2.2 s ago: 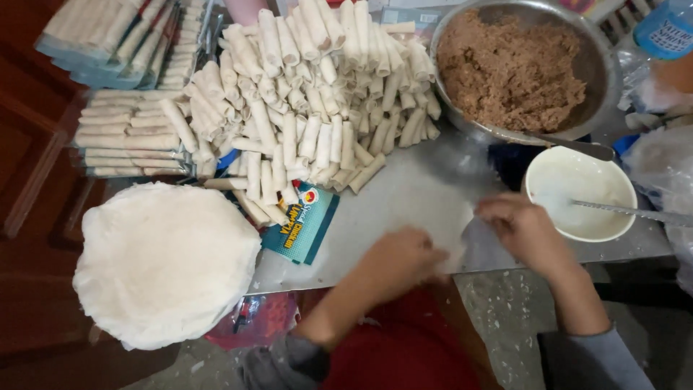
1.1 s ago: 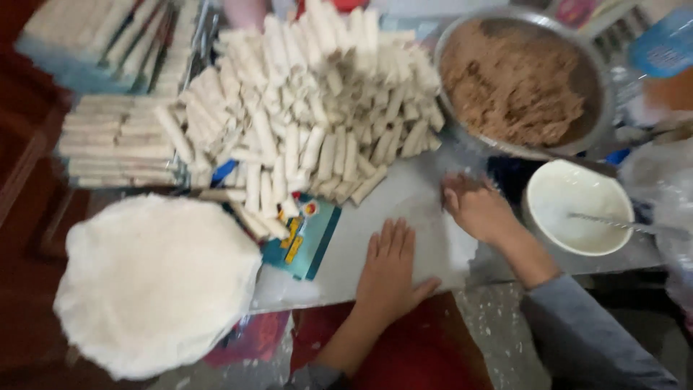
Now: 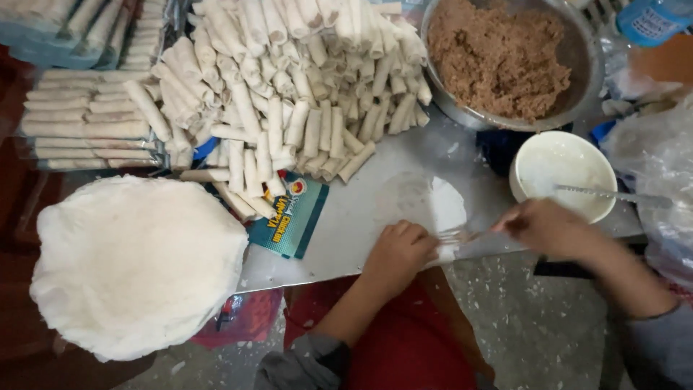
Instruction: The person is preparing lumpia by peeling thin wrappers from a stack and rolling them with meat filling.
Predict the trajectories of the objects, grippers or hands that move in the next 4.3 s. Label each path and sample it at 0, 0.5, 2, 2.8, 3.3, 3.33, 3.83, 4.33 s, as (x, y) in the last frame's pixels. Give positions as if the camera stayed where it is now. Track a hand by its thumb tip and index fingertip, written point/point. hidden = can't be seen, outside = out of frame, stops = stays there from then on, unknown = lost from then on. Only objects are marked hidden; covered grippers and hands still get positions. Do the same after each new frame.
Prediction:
thin lumpia wrapper: (424, 214) (420, 210) (412, 205) (415, 195) (421, 187) (422, 185) (429, 167) (404, 175)
metal fork: (476, 233) (517, 120) (549, 127) stops
left hand: (431, 259)/(434, 239) (424, 229)/(420, 221) (405, 215)/(404, 210) (405, 202)/(412, 196) (419, 215)/(416, 180) (422, 212)/(416, 174) (407, 177)/(423, 160) (398, 168)/(400, 162)
right hand: (509, 229)/(493, 236) (546, 130)/(536, 134) (424, 218)/(420, 212) (423, 203)/(420, 201) (424, 196)/(425, 192) (425, 189)/(425, 187) (432, 158)/(431, 157) (419, 181)/(421, 175)

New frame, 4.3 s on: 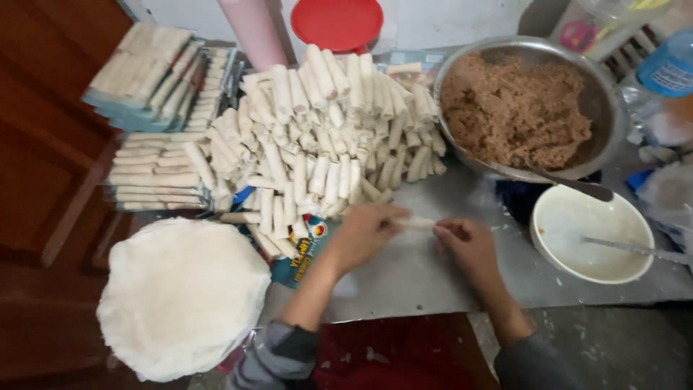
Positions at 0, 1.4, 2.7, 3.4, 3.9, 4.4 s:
thin lumpia wrapper: hidden (374, 258) (405, 277) (424, 298) (441, 251) (334, 244)
creased lumpia wrapper sheets: hidden hidden hidden hidden (99, 359) (165, 308)
left hand: (406, 220)/(410, 213) (348, 311)/(382, 287) (414, 270)/(419, 266) (391, 264)/(404, 262) (33, 356)/(51, 317) (354, 305)/(376, 295)
right hand: (435, 229)/(438, 223) (464, 232)/(432, 239) (446, 272)/(446, 267) (438, 260)/(443, 249) (435, 259)/(430, 227) (422, 226)/(392, 236)

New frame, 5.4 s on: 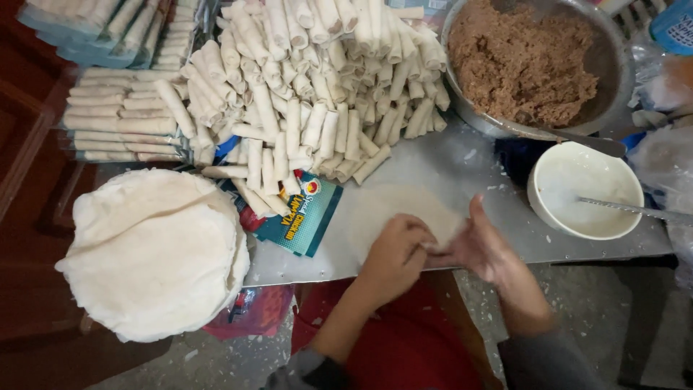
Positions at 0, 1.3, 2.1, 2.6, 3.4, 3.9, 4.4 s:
thin lumpia wrapper: (403, 222) (382, 231) (398, 235) (422, 235) (450, 232) (447, 211) (492, 223)
left hand: (422, 245)/(434, 244) (428, 238)/(424, 231) (414, 223)/(424, 228) (401, 223)/(403, 207) (432, 205)/(429, 209) (430, 184)/(444, 179) (398, 199)/(419, 185)
right hand: (479, 197)/(434, 218) (431, 237)/(428, 229) (428, 230)/(434, 225) (459, 215)/(451, 217) (453, 201)/(440, 199) (445, 204)/(457, 195) (509, 190)/(499, 183)

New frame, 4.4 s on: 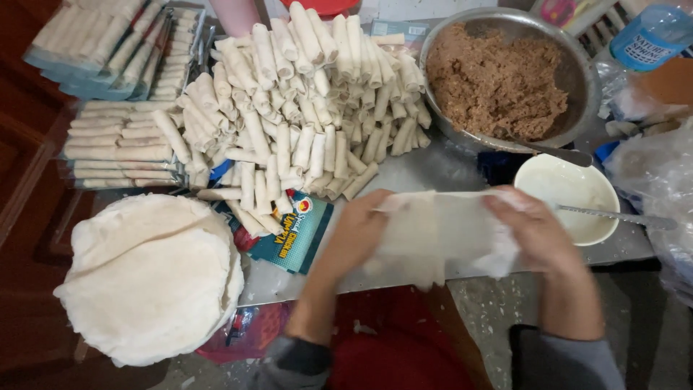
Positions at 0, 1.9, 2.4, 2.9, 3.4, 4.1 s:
metal fork: (544, 149) (544, 149) (546, 137) (551, 102) (483, 242) (534, 135)
thin lumpia wrapper: (476, 233) (422, 221) (419, 223) (417, 224) (422, 224) (424, 211)
thin lumpia wrapper: (406, 238) (265, 224) stops
left hand: (384, 214)/(404, 200) (414, 254)/(404, 255) (410, 252)/(403, 256) (408, 251)/(402, 246) (433, 267)/(428, 223) (407, 225)/(405, 229)
right hand: (489, 201)/(480, 195) (443, 185)/(438, 168) (570, 153)/(568, 155) (581, 109)/(574, 102) (519, 247)/(506, 244) (566, 154)/(555, 143)

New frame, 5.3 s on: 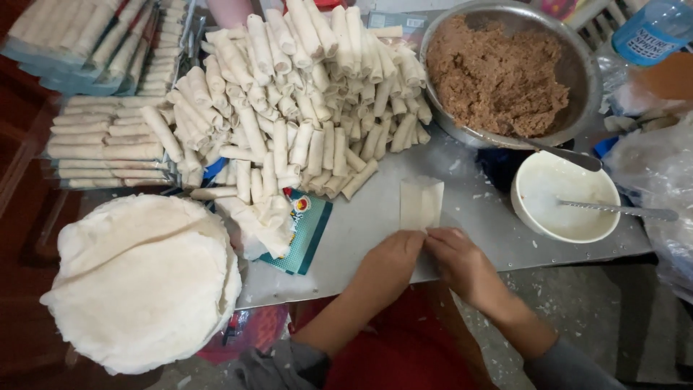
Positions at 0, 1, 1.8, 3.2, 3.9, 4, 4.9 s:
thin lumpia wrapper: (421, 211) (422, 202) (428, 190) (331, 13) stops
thin lumpia wrapper: (260, 225) (260, 225) (260, 225) (360, 242) (420, 210) (423, 191) (410, 226)
left hand: (413, 249)/(420, 239) (413, 209)/(414, 207) (419, 208)/(424, 191) (319, 210)/(329, 207) (377, 169)/(388, 161) (387, 187)/(398, 160) (374, 254)/(387, 250)
right hand: (431, 254)/(415, 240) (426, 209)/(424, 208) (431, 186)/(431, 183) (363, 237)/(353, 202) (478, 212)/(479, 191) (481, 212)/(478, 197) (478, 262)/(456, 252)

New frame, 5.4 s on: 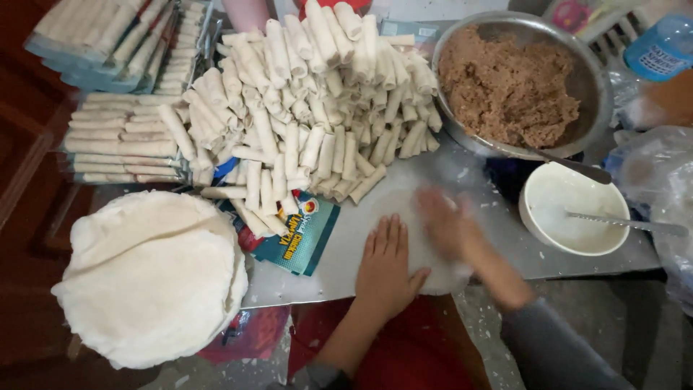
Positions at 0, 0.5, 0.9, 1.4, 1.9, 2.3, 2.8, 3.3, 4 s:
metal fork: (563, 163) (563, 163) (588, 95) (503, 201) (455, 259) (561, 137) (560, 153) stops
thin lumpia wrapper: (417, 241) (419, 240) (418, 237) (428, 235) (423, 236) (428, 226) (420, 226) (424, 227) (424, 214)
left hand: (429, 266)/(404, 226) (425, 266)/(402, 223) (429, 265)/(401, 217) (435, 272)/(408, 215) (441, 288)/(417, 223) (431, 244)/(424, 239) (417, 269)/(416, 256) (390, 247)/(394, 248) (417, 233)/(421, 229)
right hand: (431, 213)/(423, 195) (464, 178)/(481, 202) (597, 96)/(596, 97) (541, 205)/(522, 198) (495, 257)/(476, 258) (592, 154)/(587, 152) (447, 269)/(439, 263) (460, 258)/(450, 244) (434, 234)/(433, 231)

